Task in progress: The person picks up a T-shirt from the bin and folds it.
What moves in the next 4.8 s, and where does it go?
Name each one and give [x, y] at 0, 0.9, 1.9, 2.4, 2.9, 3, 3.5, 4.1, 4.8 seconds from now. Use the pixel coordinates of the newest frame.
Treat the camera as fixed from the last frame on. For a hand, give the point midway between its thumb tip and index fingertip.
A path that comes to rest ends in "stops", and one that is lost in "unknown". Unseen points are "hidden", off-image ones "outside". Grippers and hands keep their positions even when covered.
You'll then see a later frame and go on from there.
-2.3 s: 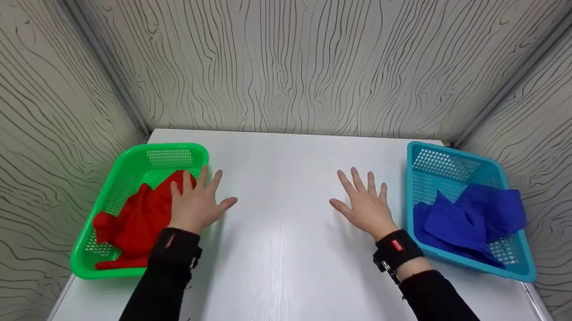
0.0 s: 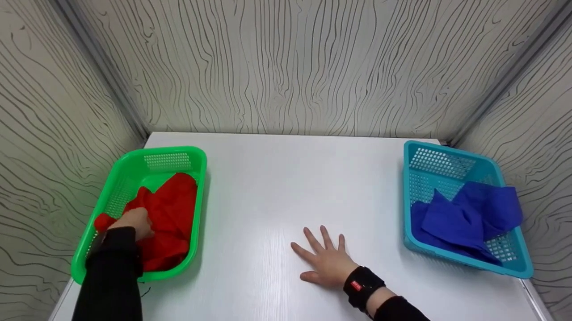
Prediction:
red T-shirt: [163, 221] [159, 157] [256, 220] [282, 234] [282, 231] [282, 231] [284, 231] [289, 233] [290, 235]
left hand: [154, 234] [129, 112] [309, 194] [291, 226] [263, 240] [262, 238] [260, 238] [250, 237] [255, 279]

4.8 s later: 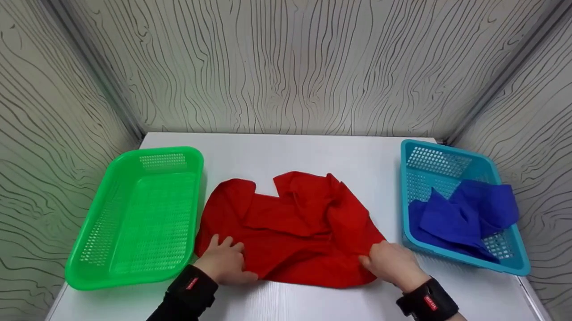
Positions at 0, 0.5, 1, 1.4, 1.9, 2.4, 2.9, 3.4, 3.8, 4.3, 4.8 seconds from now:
left hand: [253, 280] [262, 273] [260, 259] [265, 255] [261, 253] [252, 252] [249, 235] [237, 207] [233, 200] [250, 242] [237, 218]
right hand: [374, 268] [348, 250] [359, 242] [361, 240] [366, 254] [384, 281] [361, 234] [383, 188] [375, 192] [357, 249] unknown

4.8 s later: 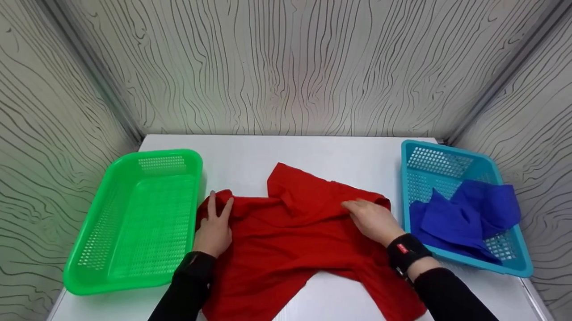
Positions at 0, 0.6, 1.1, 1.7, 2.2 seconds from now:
red T-shirt: [295, 241] [300, 250] [300, 259] [301, 251] [300, 243]
left hand: [237, 220] [239, 231] [239, 228] [228, 192] [214, 171]

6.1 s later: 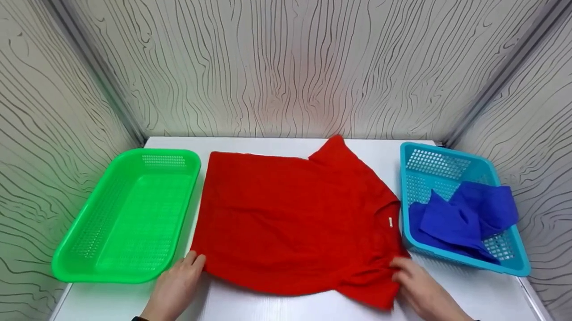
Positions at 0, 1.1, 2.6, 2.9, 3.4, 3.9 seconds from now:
left hand: [206, 276] [178, 280] [206, 204] [233, 220] [237, 260] [228, 286]
right hand: [400, 287] [433, 274] [396, 170] [378, 202] [365, 262] [377, 268]

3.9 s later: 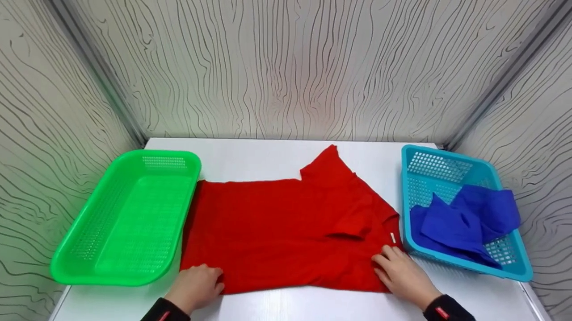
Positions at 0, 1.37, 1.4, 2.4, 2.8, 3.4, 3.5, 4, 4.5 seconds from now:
red T-shirt: [297, 234] [297, 248] [297, 248] [298, 260] [298, 260] [298, 262] [298, 261] [300, 257] [299, 242]
left hand: [228, 289] [214, 247] [215, 247] [215, 250] [217, 252] [210, 250] [210, 249] [214, 219] [203, 188]
right hand: [378, 272] [360, 241] [360, 240] [359, 217] [369, 221] [372, 226] [374, 225] [377, 197] [384, 149]

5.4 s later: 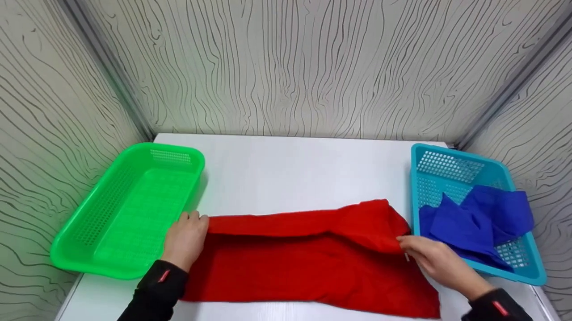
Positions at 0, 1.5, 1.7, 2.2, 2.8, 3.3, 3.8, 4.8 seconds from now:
red T-shirt: [307, 259] [303, 260] [303, 253] [288, 238] [293, 222] [294, 218] [301, 200] [309, 205]
left hand: [207, 232] [232, 258] [235, 270] [247, 277] [276, 270] [269, 266] [275, 260] [293, 277]
right hand: [408, 257] [361, 274] [365, 254] [326, 232] [311, 220] [292, 256] [311, 234] [347, 271]

